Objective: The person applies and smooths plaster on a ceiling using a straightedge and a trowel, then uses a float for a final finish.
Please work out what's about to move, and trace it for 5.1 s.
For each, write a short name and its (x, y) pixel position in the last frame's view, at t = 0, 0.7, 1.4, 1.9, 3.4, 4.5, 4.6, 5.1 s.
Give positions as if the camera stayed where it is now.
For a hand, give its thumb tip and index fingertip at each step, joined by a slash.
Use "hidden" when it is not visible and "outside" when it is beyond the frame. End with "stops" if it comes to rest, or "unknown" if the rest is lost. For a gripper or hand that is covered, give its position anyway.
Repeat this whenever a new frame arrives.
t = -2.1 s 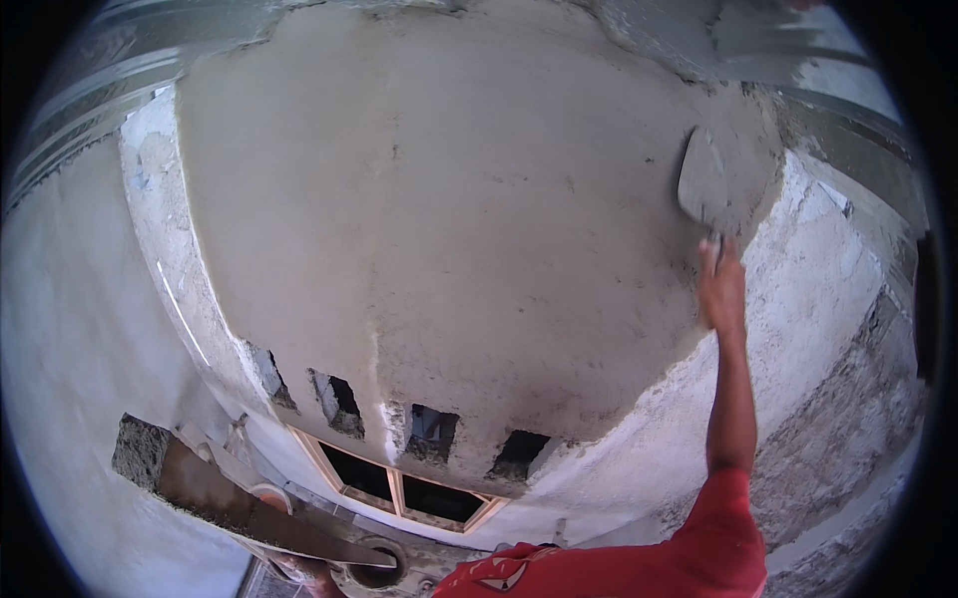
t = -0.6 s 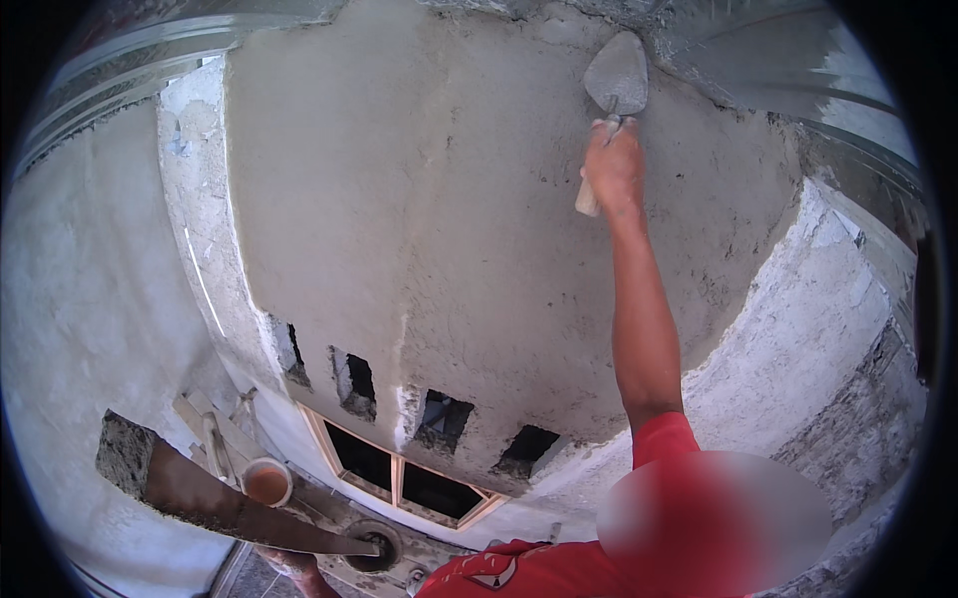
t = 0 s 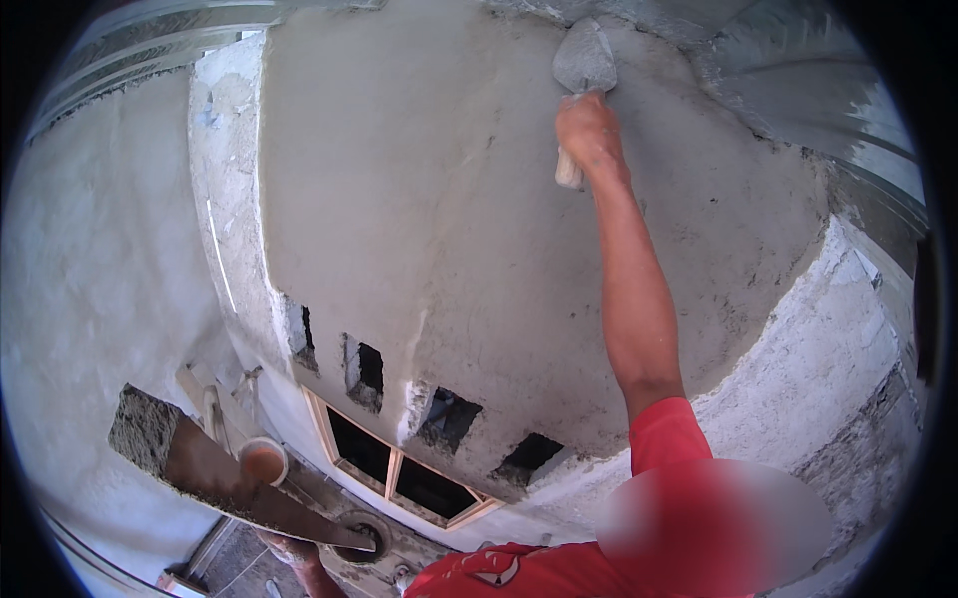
pointed steel trowel with wooden handle: (585, 75) (490, 405) (511, 491) (615, 466) (748, 514) (636, 572) (638, 554) (619, 496)
long straightedge screed board: (247, 498) (234, 483) (277, 449) (523, 424) (708, 511) (501, 491) (502, 478) (489, 424)
left hand: (278, 532)/(267, 503) (226, 518)/(234, 490) (255, 477)/(272, 443) (496, 454)/(496, 443) (670, 550)/(668, 531) (496, 447)/(500, 456) (463, 429)/(470, 439) (410, 365)/(421, 375)
right hand: (567, 101)/(585, 107) (511, 423)/(513, 410) (533, 512)/(529, 493) (601, 509)/(603, 490) (732, 522)/(742, 520) (633, 565)/(628, 562) (632, 544)/(626, 541) (602, 479)/(600, 478)

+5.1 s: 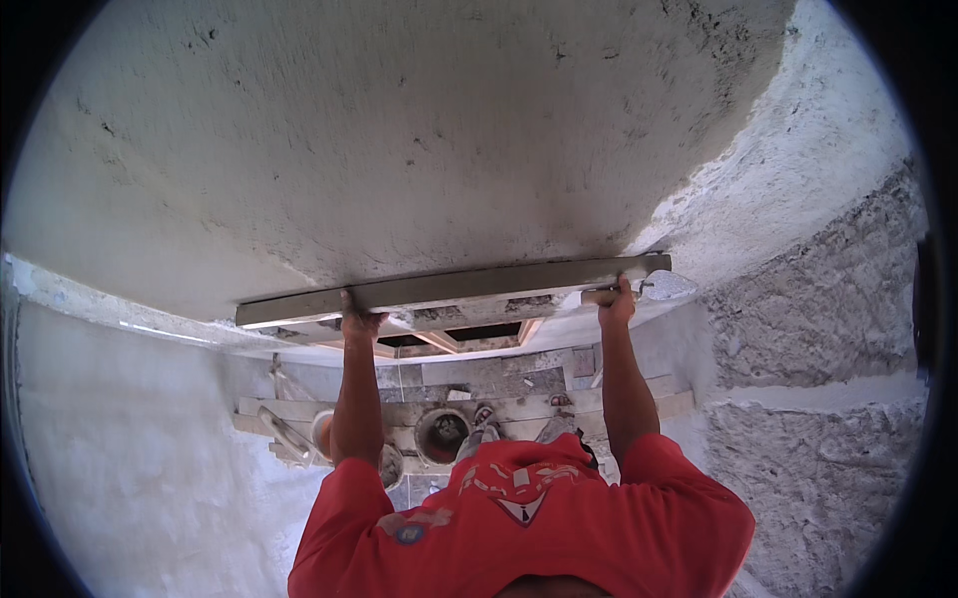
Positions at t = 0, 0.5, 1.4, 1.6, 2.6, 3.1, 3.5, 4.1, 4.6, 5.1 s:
pointed steel trowel with wooden handle: (651, 289) (698, 261) (666, 265) (701, 247) (758, 204) (848, 175) (755, 187) hidden (851, 223) (760, 261)
long straightedge screed board: (457, 287) (494, 260) (434, 271) (455, 250) (450, 214) (484, 115) (452, 177) outside (463, 170) (443, 276)
left hand: (340, 289)/(362, 284) (350, 275)/(370, 262) (307, 283)/(325, 277) (311, 270)/(333, 259) (280, 253)/(299, 238) (287, 164)/(320, 146) (229, 243)/(245, 225) (230, 47)/(280, 8) (307, 248)/(317, 205) (260, 342)/(271, 310)
right hand: (623, 275)/(620, 272) (682, 243)/(680, 244) (638, 251)/(636, 252) (692, 225)/(688, 225) (722, 184)/(717, 188) (821, 142)/(816, 146) (712, 161)/(710, 170) unknown

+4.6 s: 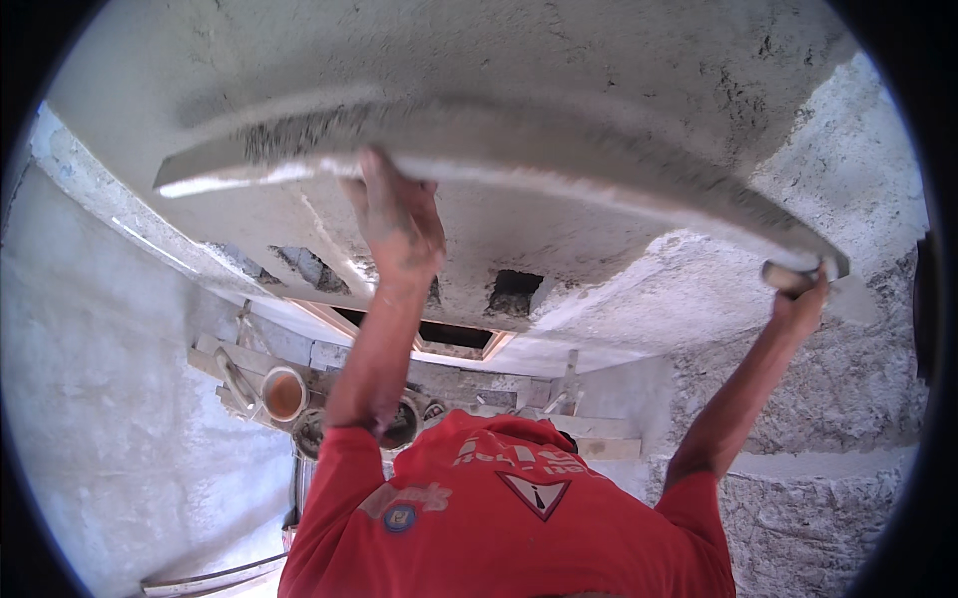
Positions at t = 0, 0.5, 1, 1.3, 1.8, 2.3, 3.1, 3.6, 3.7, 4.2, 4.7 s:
pointed steel trowel with wooden handle: (828, 292) (735, 299) (719, 316) (681, 305) (618, 301) (700, 233) hidden hidden hidden hidden hidden
long straightedge screed board: (501, 149) (448, 245) (399, 265) (410, 256) (385, 245) (390, 244) (441, 254) (433, 253) (432, 254) (417, 269) (400, 275)
left hand: (361, 159)/(374, 135) (261, 254)/(279, 231) (205, 269)/(219, 249) (199, 260)/(217, 235) (204, 250)/(220, 221) (207, 261)/(232, 225) (221, 273)/(242, 232) (238, 284)/(255, 249) (240, 284)/(255, 248) (230, 292)/(247, 256) (215, 298)/(231, 259)
right hand: (822, 267)/(816, 264) (713, 334)/(708, 341) (739, 370)/(742, 338) (699, 362)/(698, 330) (646, 357)/(641, 319) (717, 319)/(734, 277) unknown

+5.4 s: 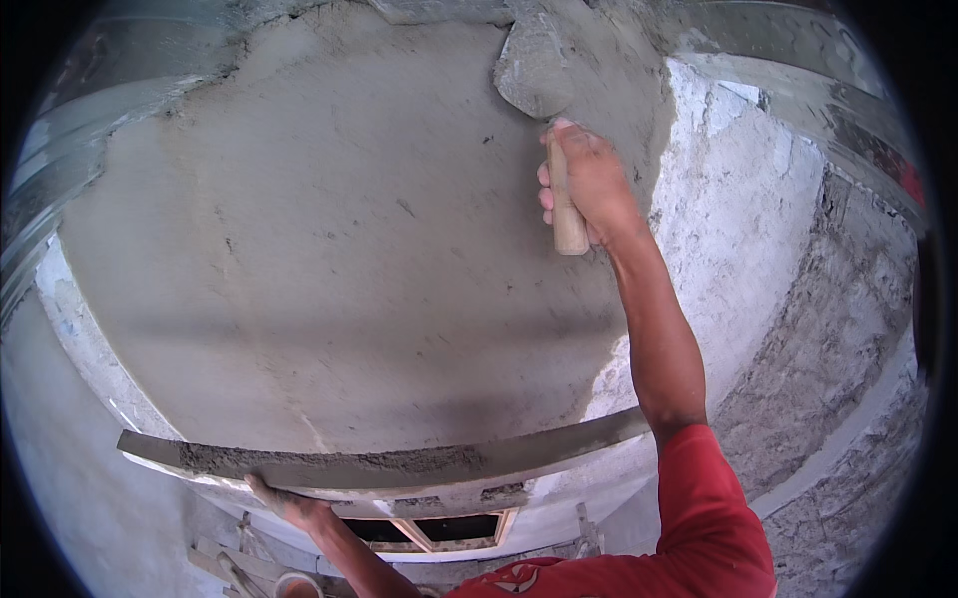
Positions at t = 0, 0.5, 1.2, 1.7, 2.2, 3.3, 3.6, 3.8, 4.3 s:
pointed steel trowel with wooden handle: (540, 94) (543, 256) (547, 430) (507, 408) (668, 215) (642, 82) (648, 124) (678, 173) (623, 76)
long straightedge screed board: (389, 471) (398, 480) (380, 490) (376, 485) (414, 486) (420, 485) (402, 492) stops
left hand: (248, 476)/(260, 452) (267, 472)/(278, 452) (251, 484)/(259, 457) stops
right hand: (561, 122)/(547, 146) (580, 321)/(568, 304) (572, 418)/(560, 411) (541, 405)/(530, 394) (677, 259)/(681, 232) (679, 114)/(662, 125) (678, 160)/(658, 165) (696, 209)/(678, 210) (643, 95)/(628, 113)

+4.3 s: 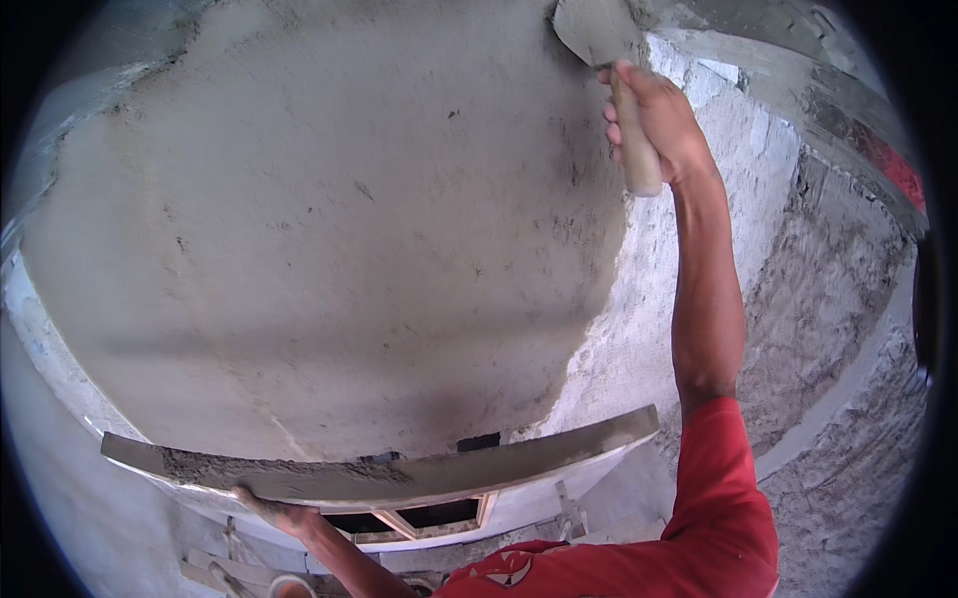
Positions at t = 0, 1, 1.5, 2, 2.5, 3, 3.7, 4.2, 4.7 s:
pointed steel trowel with wooden handle: (603, 49) (589, 159) (537, 250) (541, 410) (436, 410) (474, 263) (544, 38) (558, 54) (593, 79)
long straightedge screed board: (382, 483) (384, 479) (354, 485) (335, 489) (331, 487) (348, 487) (375, 483) (379, 489) (371, 489)
left hand: (235, 490)/(247, 469) (233, 493)/(240, 468) (235, 494)/(240, 461) (225, 500)/(227, 470) (227, 497)/(229, 465) (232, 497)/(234, 465) (243, 497)/(250, 464) (250, 502)/(252, 471) (244, 508)/(247, 478)
right hand: (624, 69)/(606, 87) (614, 196)/(609, 196) (572, 310)/(557, 277) (573, 395)/(558, 387) (467, 418)/(461, 406) (516, 285)/(505, 254) (593, 71)/(591, 79) (612, 60)/(616, 86) (638, 121)/(628, 119)

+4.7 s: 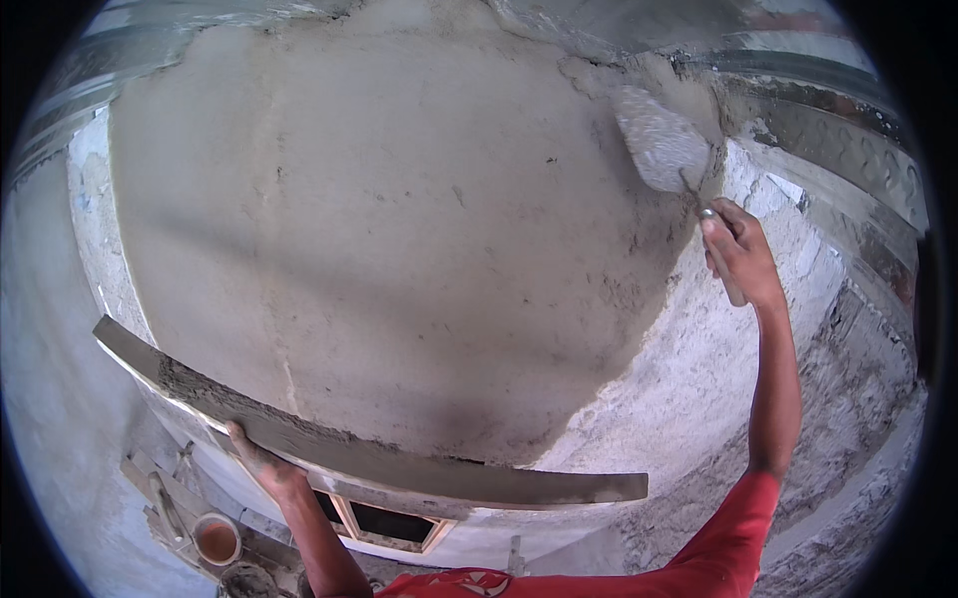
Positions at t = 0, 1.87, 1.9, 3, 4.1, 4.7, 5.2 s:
pointed steel trowel with wooden handle: (678, 170) (437, 135) (425, 144) (352, 393) (418, 39) (402, 61) (355, 110)
long straightedge screed board: (356, 460) (325, 457) (323, 457) (284, 434) (298, 443) (292, 439) (289, 438)
left hand: (231, 426)/(245, 403) (211, 415)/(229, 397) (210, 415)/(228, 397) (214, 405)/(231, 383) (223, 415)/(239, 391) (225, 413)/(241, 390) (228, 408)/(244, 386)
right hand: (704, 216)/(697, 213) (443, 158)/(438, 178) (435, 166)/(432, 188) (386, 401)/(378, 387) (441, 43)/(436, 65) (420, 79)/(409, 95) (364, 128)/(362, 142)

